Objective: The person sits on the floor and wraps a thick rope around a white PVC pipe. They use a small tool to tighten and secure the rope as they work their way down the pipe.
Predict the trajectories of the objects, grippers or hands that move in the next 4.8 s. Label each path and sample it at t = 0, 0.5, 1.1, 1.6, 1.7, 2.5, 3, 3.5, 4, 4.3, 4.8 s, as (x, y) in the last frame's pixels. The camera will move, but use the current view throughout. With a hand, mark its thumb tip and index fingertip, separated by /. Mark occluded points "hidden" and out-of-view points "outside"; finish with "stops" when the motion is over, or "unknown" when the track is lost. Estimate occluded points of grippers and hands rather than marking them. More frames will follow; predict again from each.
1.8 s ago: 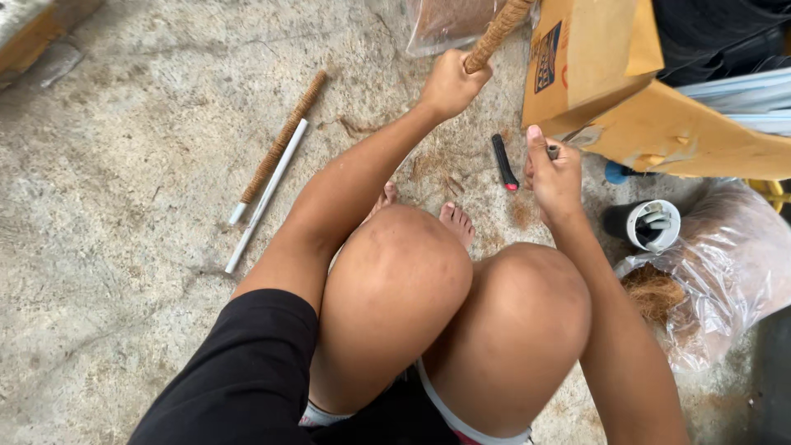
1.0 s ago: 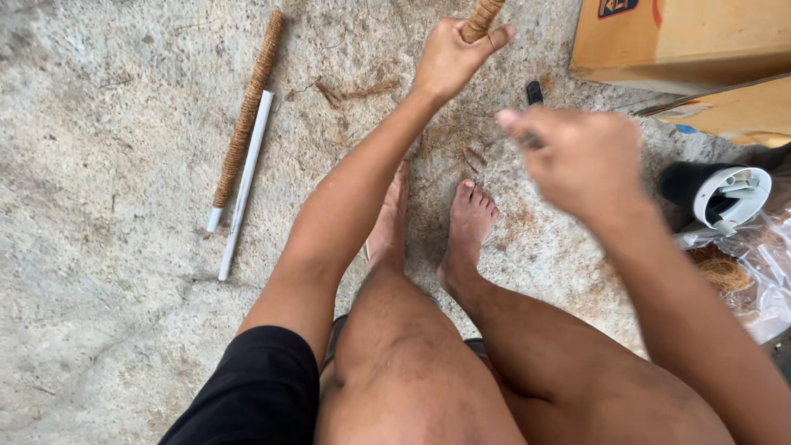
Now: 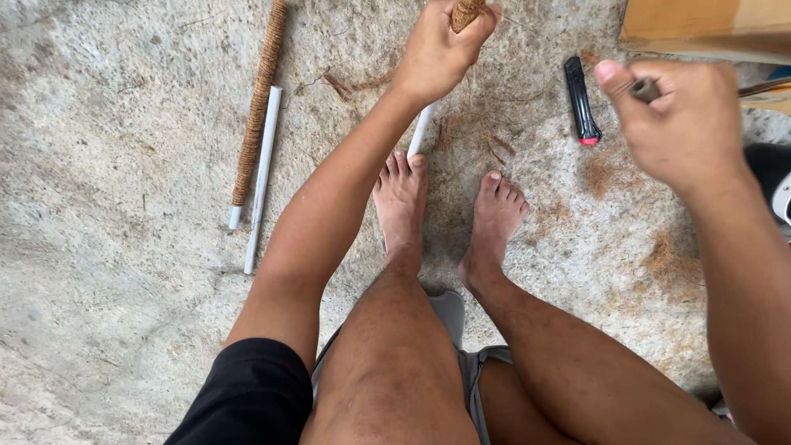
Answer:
long coir-wrapped white PVC pipe: (466, 15) (478, 18) (575, 34) (623, 135) (627, 159) (626, 257) (613, 186) outside outside outside outside
small tube spool of dark thread: (646, 91) (501, 186) hidden hidden hidden (628, 131) (643, 100) (626, 78) (583, 45) (582, 38) (576, 51)
left hand: (491, 15)/(485, 27) (496, 19)/(490, 32) (548, 63)/(541, 61) (532, 117)/(525, 119) (544, 128)/(532, 131) (612, 106)/(579, 109) (551, 49)/(539, 38) (528, 15)/(507, 45) (478, 15)/(460, 46) outside/(465, 40) (474, 24)/(468, 53)
right hand: (600, 77)/(627, 120) (493, 160)/(530, 176) (475, 181)/(489, 190) (475, 200)/(492, 181) (470, 201)/(495, 183) (593, 128)/(580, 148) (600, 90)/(597, 124) (583, 61)/(602, 109) (543, 33)/(553, 79) (542, 28)/(558, 78) (539, 39)/(558, 84)

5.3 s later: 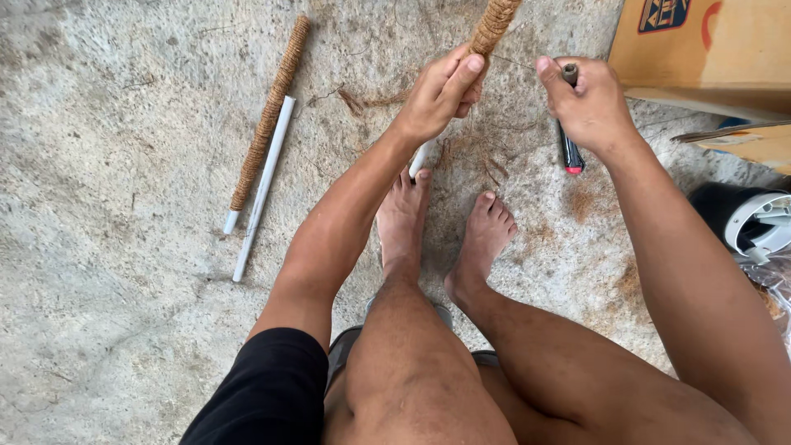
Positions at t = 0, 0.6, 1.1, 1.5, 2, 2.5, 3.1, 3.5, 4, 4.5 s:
long coir-wrapped white PVC pipe: (491, 27) (470, 38) (477, 35) (481, 38) (564, 67) (613, 211) (593, 268) (599, 260) (599, 256) (598, 254)
small tube spool of dark thread: (569, 75) (575, 77) (575, 89) (561, 112) (494, 175) (582, 115) (563, 181) hidden hidden hidden
left hand: (474, 58)/(478, 83) (485, 71)/(468, 86) (492, 61)/(477, 82) (490, 59)/(479, 78) (522, 91)/(511, 98) (530, 170)/(520, 168) (532, 185)/(528, 174) (509, 190)/(494, 137) (524, 178)/(520, 158) (527, 178)/(528, 163)
right hand: (538, 62)/(558, 106) (541, 65)/(561, 110) (545, 71)/(570, 115) (532, 91)/(557, 139) (514, 160)/(522, 158) (554, 139)/(585, 140) (535, 182)/(533, 205) (523, 193)/(518, 226) (522, 193)/(521, 225) (525, 191)/(519, 216)

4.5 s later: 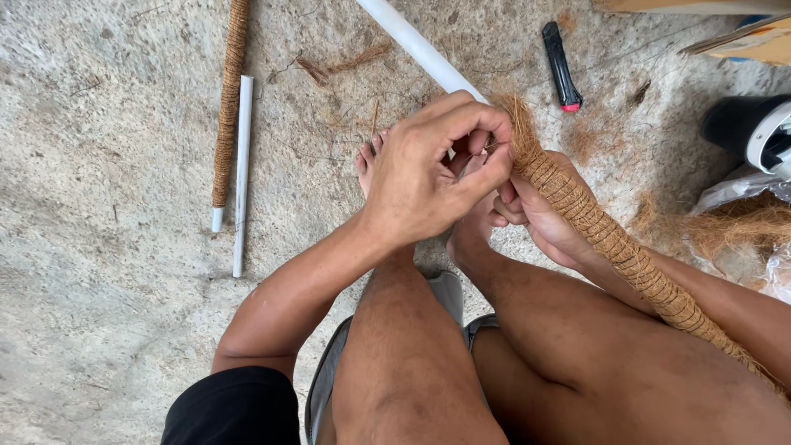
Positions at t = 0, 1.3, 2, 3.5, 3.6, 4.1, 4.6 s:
long coir-wrapped white PVC pipe: (596, 230) (608, 255) (597, 234) (639, 226) (646, 224) outside outside
small tube spool of dark thread: hidden hidden hidden (651, 54) (677, 54) outside outside
left hand: (502, 155)/(502, 137) (514, 224)/(552, 158) (498, 204)/(558, 107) (526, 71)/(513, 67) (559, 46)/(528, 46) (595, 85)/(551, 97) (492, 69)/(469, 108)
right hand: (512, 162)/(508, 190) (500, 179)/(498, 197) (509, 176)/(507, 203) (587, 56)/(596, 114) (603, 46)/(617, 103) outside (502, 5)/(518, 23)

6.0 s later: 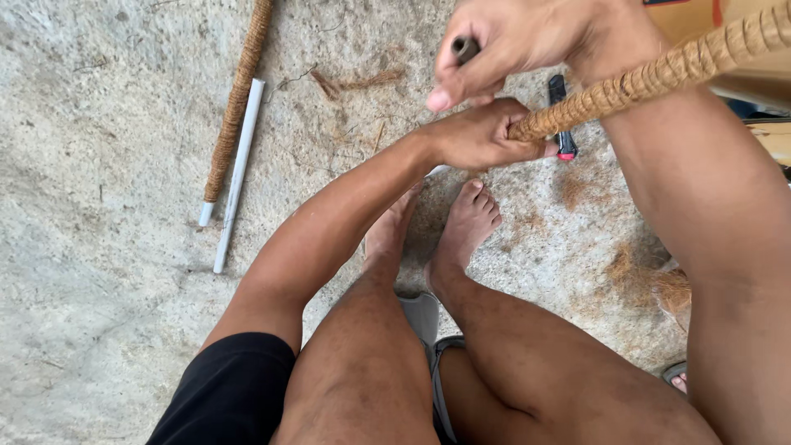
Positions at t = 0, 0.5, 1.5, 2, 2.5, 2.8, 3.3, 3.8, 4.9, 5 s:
long coir-wrapped white PVC pipe: (599, 99) (597, 166) (600, 167) (600, 195) (601, 169) (604, 203) (591, 179) (464, 47) (465, 30) (463, 32)
small tube spool of dark thread: (465, 48) (489, 52) (489, 58) (439, 175) (475, 102) (455, 92) (497, 53) (547, 26) (539, 11) (538, 10)
left hand: (550, 152)/(525, 143) (545, 194)/(524, 193) (550, 190)/(521, 185) (547, 203)/(551, 174) (551, 206)/(556, 192) (554, 222)/(518, 200) (544, 206)/(517, 199) (483, 65)/(467, 83) (487, 29)/(468, 35) (498, 31)/(469, 11)
right hand: (442, 97)/(472, 100) (463, 92)/(513, 88) (457, 101)/(488, 111) (416, 213)/(485, 209) (440, 153)/(495, 179) (429, 138)/(478, 143) (468, 84)/(518, 89) (513, 22)/(530, 61) unknown

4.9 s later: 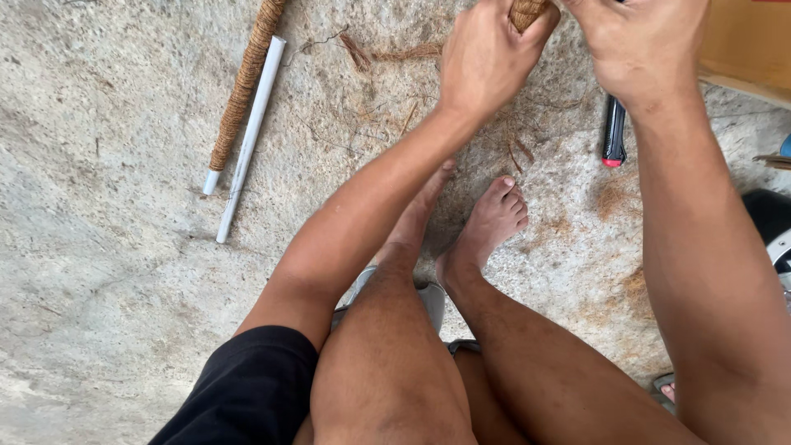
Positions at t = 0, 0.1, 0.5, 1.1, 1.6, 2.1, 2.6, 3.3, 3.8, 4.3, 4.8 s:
long coir-wrapped white PVC pipe: (526, 12) (529, 16) outside (641, 84) (627, 122) (617, 91) (628, 91) (630, 78) (636, 77) (635, 110) (634, 113)
small tube spool of dark thread: (623, 3) (622, 1) outside hidden hidden (686, 18) (702, 42) (703, 29) (708, 43) (715, 62) (714, 65)
left hand: (553, 15)/(528, 18) (572, 22)/outside outside/(556, 12) (640, 155)/(610, 146) (553, 150)/(537, 157) (554, 125)/(560, 118) (583, 129)/(580, 80) (570, 93)/(570, 74) (608, 132)/(599, 84) (580, 127)/(596, 105) (576, 113)/(589, 113)

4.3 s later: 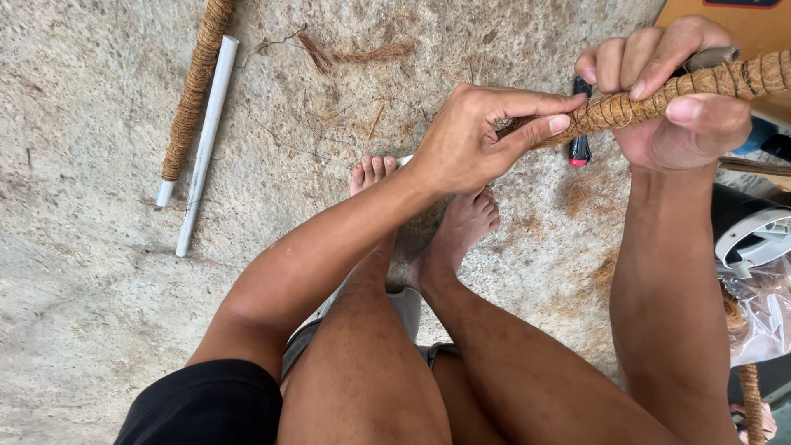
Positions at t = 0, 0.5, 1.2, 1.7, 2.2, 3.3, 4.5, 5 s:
long coir-wrapped white PVC pipe: (618, 110) (616, 113) (607, 98) (607, 108) (626, 168) (480, 8) stops
small tube spool of dark thread: (702, 62) (701, 66) (689, 46) (706, 49) (534, 29) outside (615, 26) (611, 38)
left hand: (561, 127)/(578, 103) (557, 111)/(569, 110) (583, 132)/(566, 82) (567, 129)/(569, 102) (552, 179)/(565, 149) (510, 30)/(504, 40) (520, 33)/(494, 59) (514, 21)/(494, 46)
right hand: (670, 109)/(651, 94) (662, 112)/(646, 96) (641, 91)/(633, 88) (633, 118)/(621, 50) (513, 83)/(533, 81) outside/(584, 27) (577, 8)/(582, 71) (577, 17)/(579, 82)

